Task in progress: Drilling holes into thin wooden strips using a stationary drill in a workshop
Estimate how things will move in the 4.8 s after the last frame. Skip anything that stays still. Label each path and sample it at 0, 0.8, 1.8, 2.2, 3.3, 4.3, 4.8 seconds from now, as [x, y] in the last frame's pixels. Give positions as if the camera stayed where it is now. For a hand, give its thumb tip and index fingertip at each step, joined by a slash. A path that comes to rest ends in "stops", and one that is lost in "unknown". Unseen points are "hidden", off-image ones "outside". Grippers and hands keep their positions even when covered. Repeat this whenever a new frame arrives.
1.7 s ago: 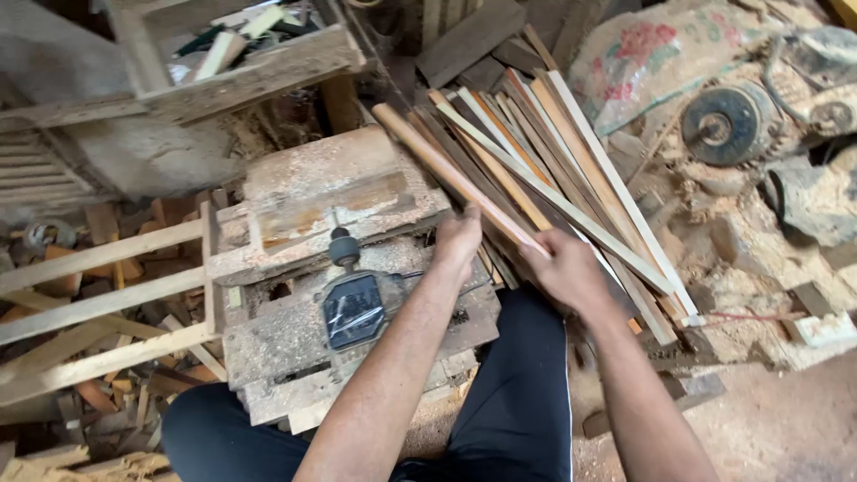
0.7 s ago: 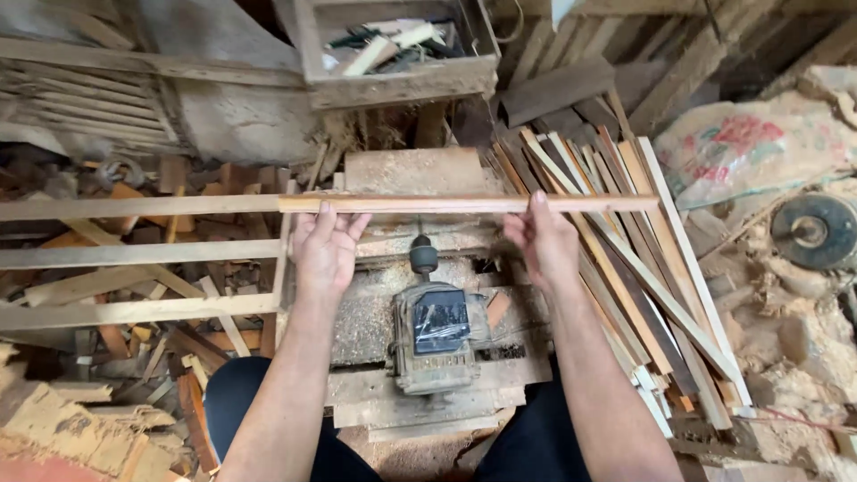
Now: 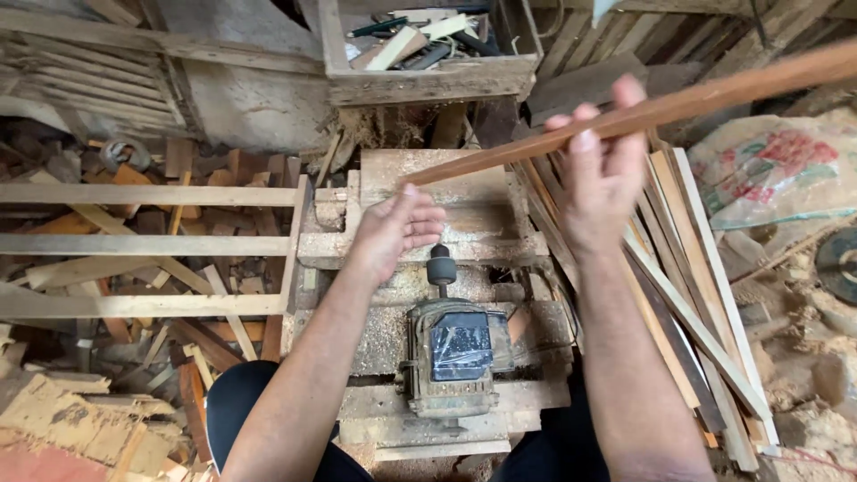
pinkish-tan wooden strip: [589, 130] [496, 205] [529, 203] [529, 204] [531, 206] [525, 204] [524, 205]
left hand: [414, 189]/[435, 199] [388, 210]/[391, 202] [420, 214]/[428, 201] [421, 215]/[428, 204] [422, 216]/[428, 207] [414, 212]/[417, 205] [413, 214]/[418, 207]
right hand: [587, 128]/[623, 81] [496, 220]/[484, 197] [459, 215]/[463, 200] stops

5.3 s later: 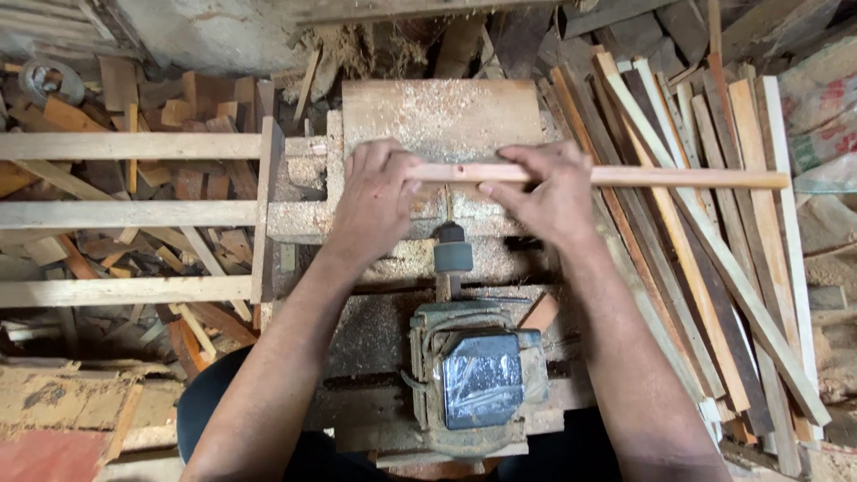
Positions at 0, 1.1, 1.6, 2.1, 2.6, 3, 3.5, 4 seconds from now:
pinkish-tan wooden strip: [570, 175] [564, 174] [561, 178] [550, 171] [550, 173] [548, 174] [549, 175] [538, 174]

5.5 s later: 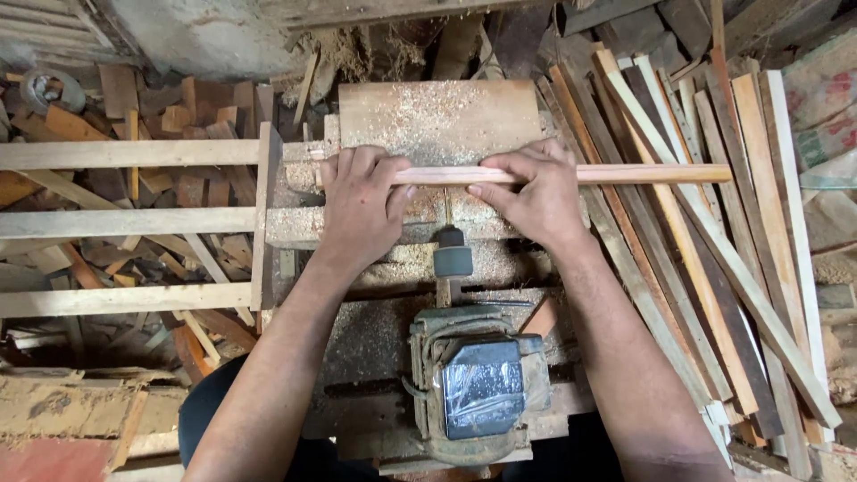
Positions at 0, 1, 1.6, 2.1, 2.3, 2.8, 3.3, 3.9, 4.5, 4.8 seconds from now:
pinkish-tan wooden strip: [524, 174] [523, 179] [506, 175] [504, 178] [505, 181] [484, 174] [485, 176] [484, 176] [465, 176] [464, 178]

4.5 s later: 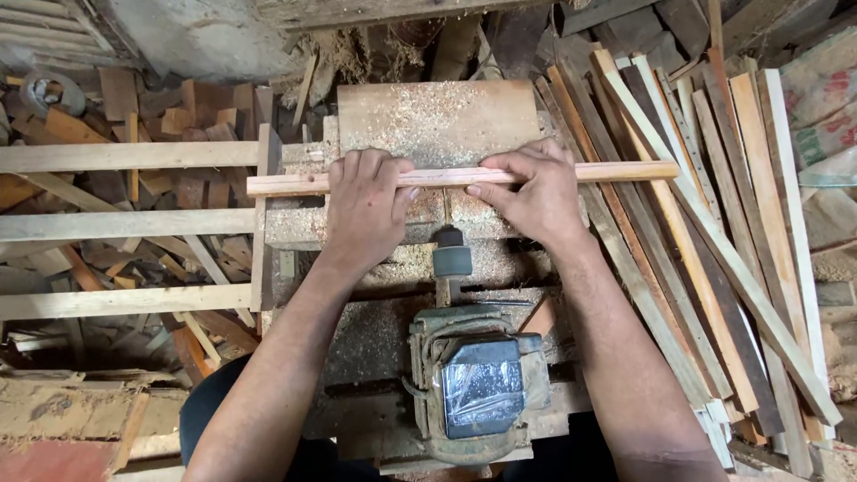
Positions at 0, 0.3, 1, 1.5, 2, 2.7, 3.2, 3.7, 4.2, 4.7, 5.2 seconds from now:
pinkish-tan wooden strip: [463, 177] [463, 178] [444, 173] [442, 177] [442, 180] [424, 175] [420, 178] [419, 182] [399, 178] [399, 181] [384, 173]

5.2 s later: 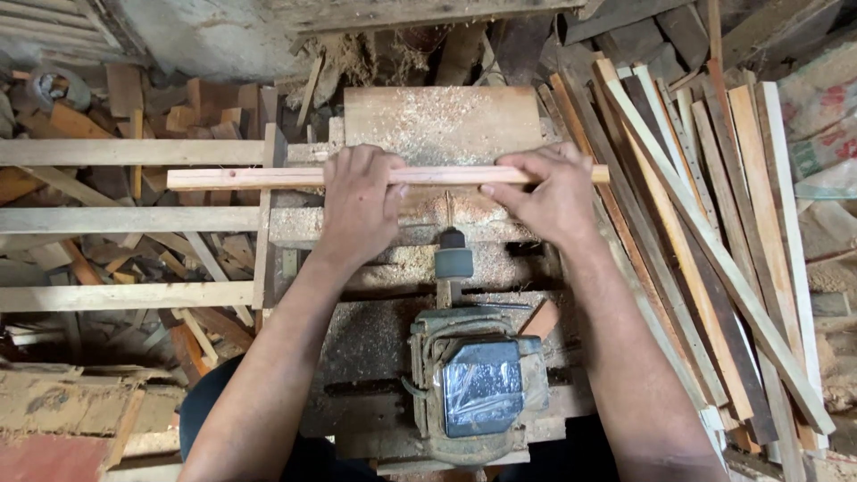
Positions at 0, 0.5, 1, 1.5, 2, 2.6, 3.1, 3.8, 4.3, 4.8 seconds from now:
pinkish-tan wooden strip: [388, 175] [382, 180] [379, 185] [361, 177] [354, 181] [352, 185] [340, 179] [332, 186] [326, 183] [317, 180]

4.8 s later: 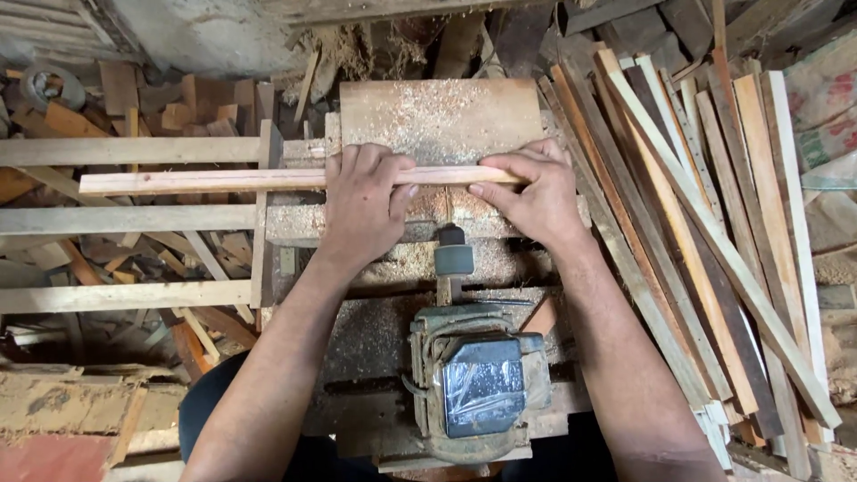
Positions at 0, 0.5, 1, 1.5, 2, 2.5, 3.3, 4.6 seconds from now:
pinkish-tan wooden strip: [313, 178] [310, 184] [304, 181] [295, 181] [292, 187] [281, 189] [269, 184] [249, 180]

